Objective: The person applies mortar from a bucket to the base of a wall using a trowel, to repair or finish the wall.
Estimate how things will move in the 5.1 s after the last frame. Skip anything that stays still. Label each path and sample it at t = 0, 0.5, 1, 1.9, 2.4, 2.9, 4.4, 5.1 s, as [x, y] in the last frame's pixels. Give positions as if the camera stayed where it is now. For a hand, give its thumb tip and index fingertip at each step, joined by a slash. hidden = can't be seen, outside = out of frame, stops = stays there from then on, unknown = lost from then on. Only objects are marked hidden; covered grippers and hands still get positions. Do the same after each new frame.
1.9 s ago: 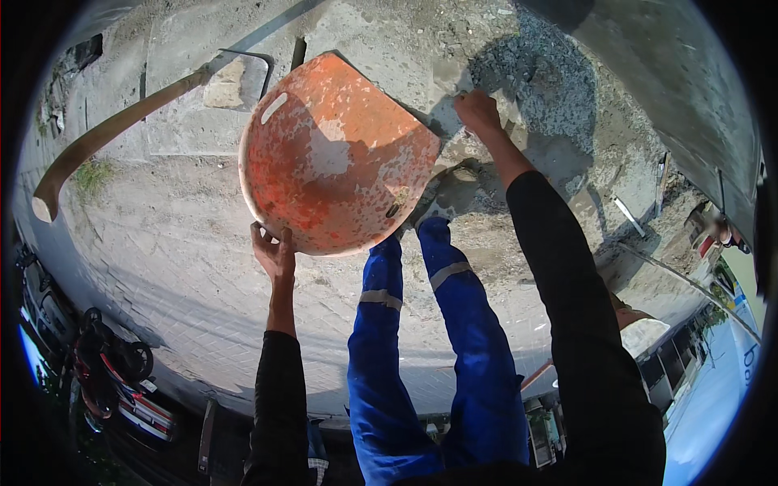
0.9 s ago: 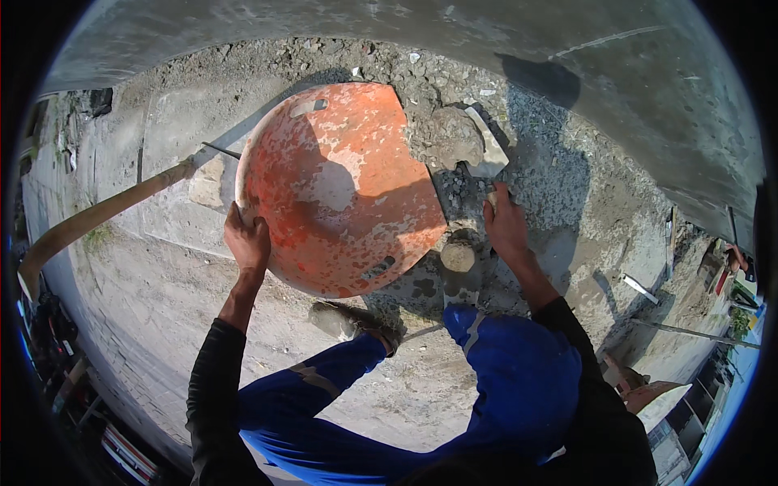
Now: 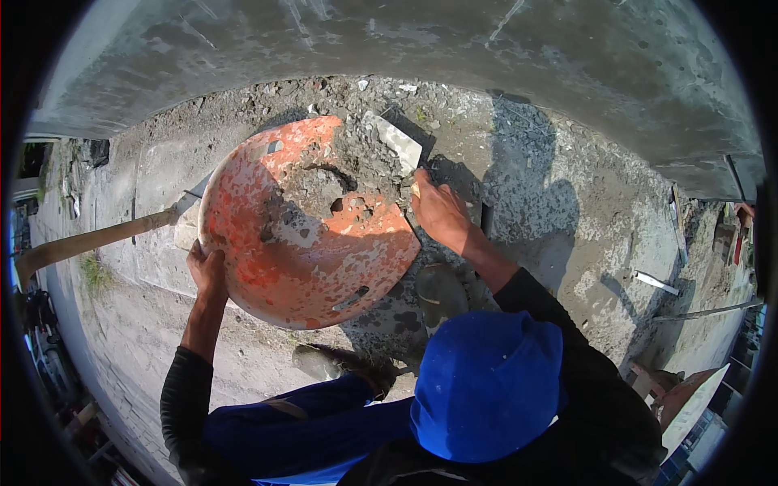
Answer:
orange plastic scoop pan: [304, 228] [314, 222] [362, 220] stops
metal trowel with wooden handle: [396, 143] [588, 169] [590, 165] [591, 165] [617, 169] [630, 179] [593, 165] [606, 173]
left hand: [219, 254]/[215, 236] [208, 229]/[211, 226] [255, 200]/[254, 170] [333, 223]/[356, 183] [334, 196]/[359, 156] [342, 223]/[360, 193] [336, 253]/[348, 232] [333, 249]/[346, 227]
right hand: [424, 200]/[431, 181] [577, 186]/[580, 194] [578, 181]/[578, 191] [586, 198]/[583, 203] [590, 182]/[592, 186] [618, 204]/[622, 210] [595, 195]/[603, 204] [616, 201]/[623, 204]

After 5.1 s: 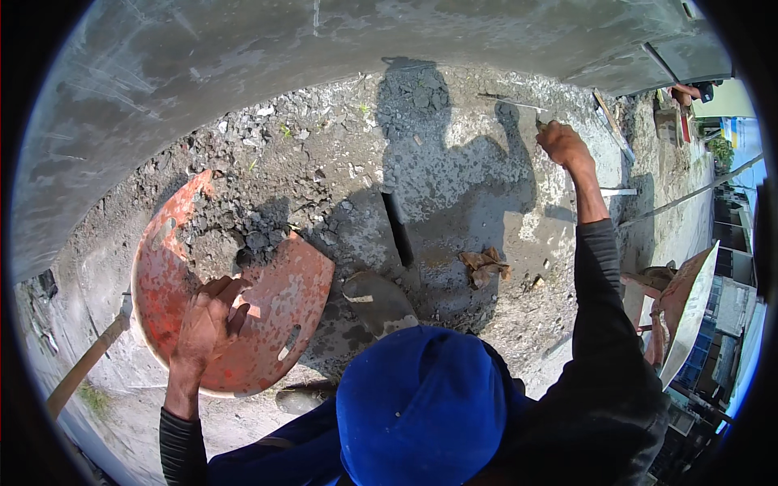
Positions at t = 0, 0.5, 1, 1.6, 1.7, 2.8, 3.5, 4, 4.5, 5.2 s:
metal trowel with wooden handle: [511, 102] [490, 104] [504, 87] [510, 78] [501, 77] [521, 93] [535, 92] [565, 98] [504, 98] [482, 96]
left hand: [247, 308]/[248, 283] [256, 311]/[258, 285] [264, 311]/[263, 287] [265, 310]/[267, 288] [265, 311]/[266, 289] [262, 310]/[265, 287] [257, 311]/[257, 288] [263, 298]/[267, 276] [266, 309]/[267, 291] [270, 304]/[271, 285]
right hand: [532, 127]/[542, 127] [512, 127]/[520, 127] [528, 110]/[526, 112] [511, 120]/[516, 119] [506, 123]/[513, 122] [508, 110]/[508, 115] [523, 109]/[525, 112] [557, 107]/[557, 112] [495, 111]/[496, 112] [462, 116]/[463, 118]

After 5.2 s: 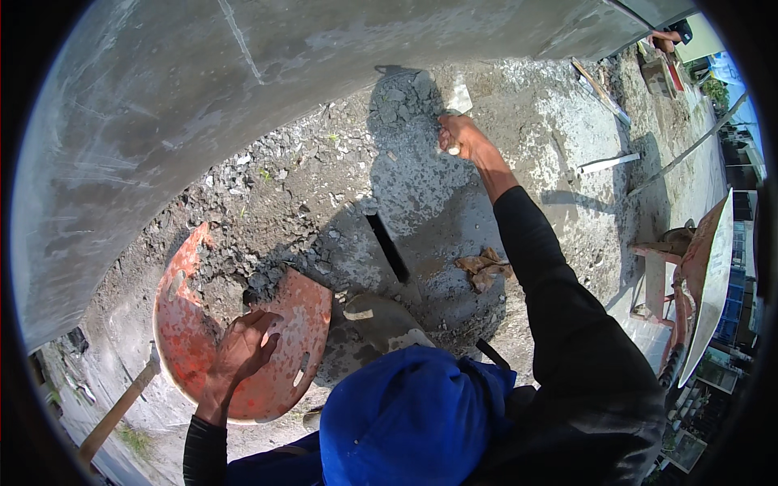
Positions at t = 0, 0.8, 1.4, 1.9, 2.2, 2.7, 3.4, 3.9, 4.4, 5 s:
orange plastic scoop pan: [237, 323] [237, 323] [237, 323] [237, 323] [249, 318] stops
metal trowel with wooden handle: [457, 97] [492, 95] [386, 124] [404, 122] [390, 136] [267, 230] [344, 151] [403, 121] [430, 108] [409, 111]
left hand: [275, 335]/[274, 317] [268, 340]/[267, 323] [275, 338]/[276, 318] [187, 329]/[164, 312] [178, 348]/[160, 336] [178, 356]/[159, 343] [177, 358]/[160, 345] [177, 359]/[161, 346] [175, 356]/[159, 343] [178, 350]/[161, 338]
right hand: [442, 122]/[442, 124] [487, 112]/[487, 113] [374, 164]/[381, 183] [398, 150]/[404, 154] [386, 174]/[392, 176] [313, 271]/[318, 249] [359, 174]/[365, 176] [417, 134]/[423, 137] [419, 128]/[423, 131] [390, 126]/[391, 129]

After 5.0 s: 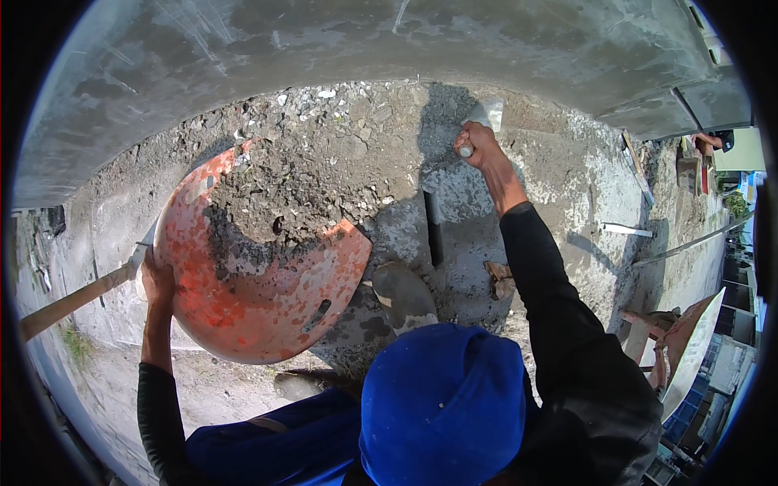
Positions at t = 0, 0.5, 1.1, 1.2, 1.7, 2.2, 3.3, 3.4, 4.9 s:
metal trowel with wooden handle: [486, 115] [567, 162] [399, 151] [398, 160] [506, 247] [482, 209] [494, 271] [497, 272] [464, 139]
dry brown leaf: [500, 278] [500, 278] [500, 278] [500, 278] [500, 278] hidden [513, 253] [515, 253] [523, 108]
left hand: [167, 263]/[153, 244] [164, 266]/[151, 247] [164, 265]/[150, 244] [164, 267]/[150, 245] [162, 271]/[148, 251] [165, 271]/[151, 254] [167, 147]/[159, 114] [175, 111]/[167, 80] [163, 115]/[158, 88]
right hand: [464, 122]/[465, 124] [560, 182]/[559, 185] [402, 198]/[408, 206] [406, 214]/[413, 222] [520, 297]/[530, 285] [494, 260]/[500, 248] [500, 313]/[510, 302] [500, 324]/[509, 313] [471, 178]/[479, 172]

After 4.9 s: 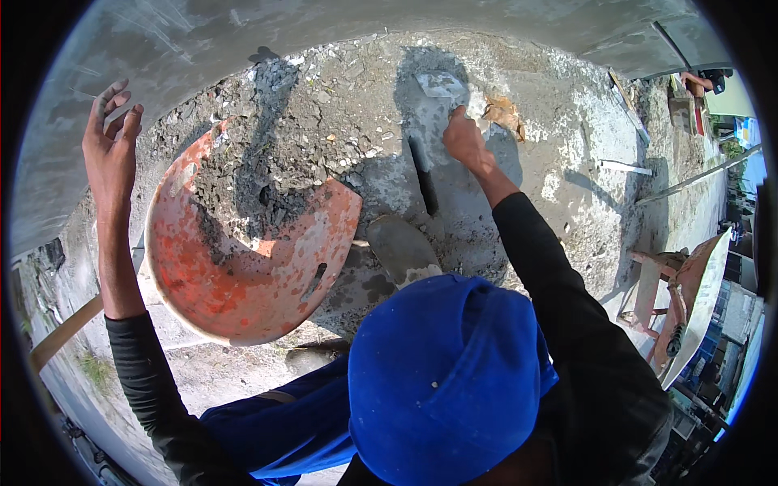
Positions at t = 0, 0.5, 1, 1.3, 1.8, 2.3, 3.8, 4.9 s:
metal trowel with wooden handle: [442, 86] [504, 208] [495, 181] [484, 84] [533, 164] [540, 183] [548, 86] [378, 108]
left hand: [133, 107]/[126, 85] [132, 144]/[122, 119] [144, 120]/[134, 90] [170, 99]/[163, 69] [128, 157]/[119, 136] [140, 162]/[133, 126] [162, 279]/[150, 267] [168, 270]/[156, 259]
right hand: [455, 124]/[463, 118] [506, 259]/[516, 246] [503, 230]/[513, 219] [488, 113]/[497, 111] [531, 209]/[539, 200] [536, 229]/[546, 219] [545, 100]/[549, 106] [384, 143]/[390, 151]

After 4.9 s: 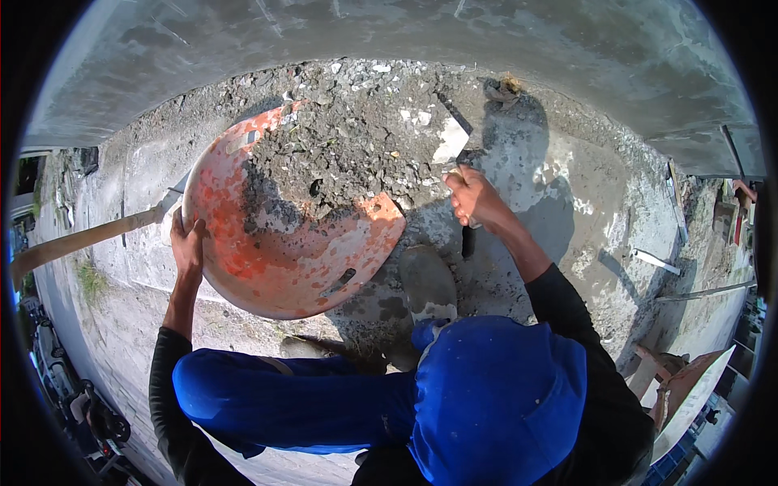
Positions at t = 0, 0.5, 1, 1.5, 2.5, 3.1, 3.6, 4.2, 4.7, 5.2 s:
metal trowel with wooden handle: [451, 141] [553, 110] [429, 130] [482, 87] [490, 88] [451, 122] [473, 114] [466, 109] [511, 110] [585, 137]
dry brown leaf: [502, 91] [502, 91] [379, 141] [374, 155] stops
left hand: [202, 222]/[193, 207] [203, 227]/[199, 221] [198, 232]/[190, 228] [202, 222]/[196, 217] [203, 229]/[193, 223] [201, 230]/[192, 225] [200, 229]/[192, 226] [198, 233]/[193, 234] [198, 228]/[190, 227] [201, 222]/[195, 218]
right hand: [446, 176]/[449, 185] [572, 155]/[580, 149] [452, 187]/[464, 172] [496, 124]/[498, 108] [523, 127]/[527, 112] [473, 180]/[477, 169] [463, 146]/[468, 151] [464, 158]/[469, 162] [491, 136]/[496, 139] [566, 142]/[567, 143]

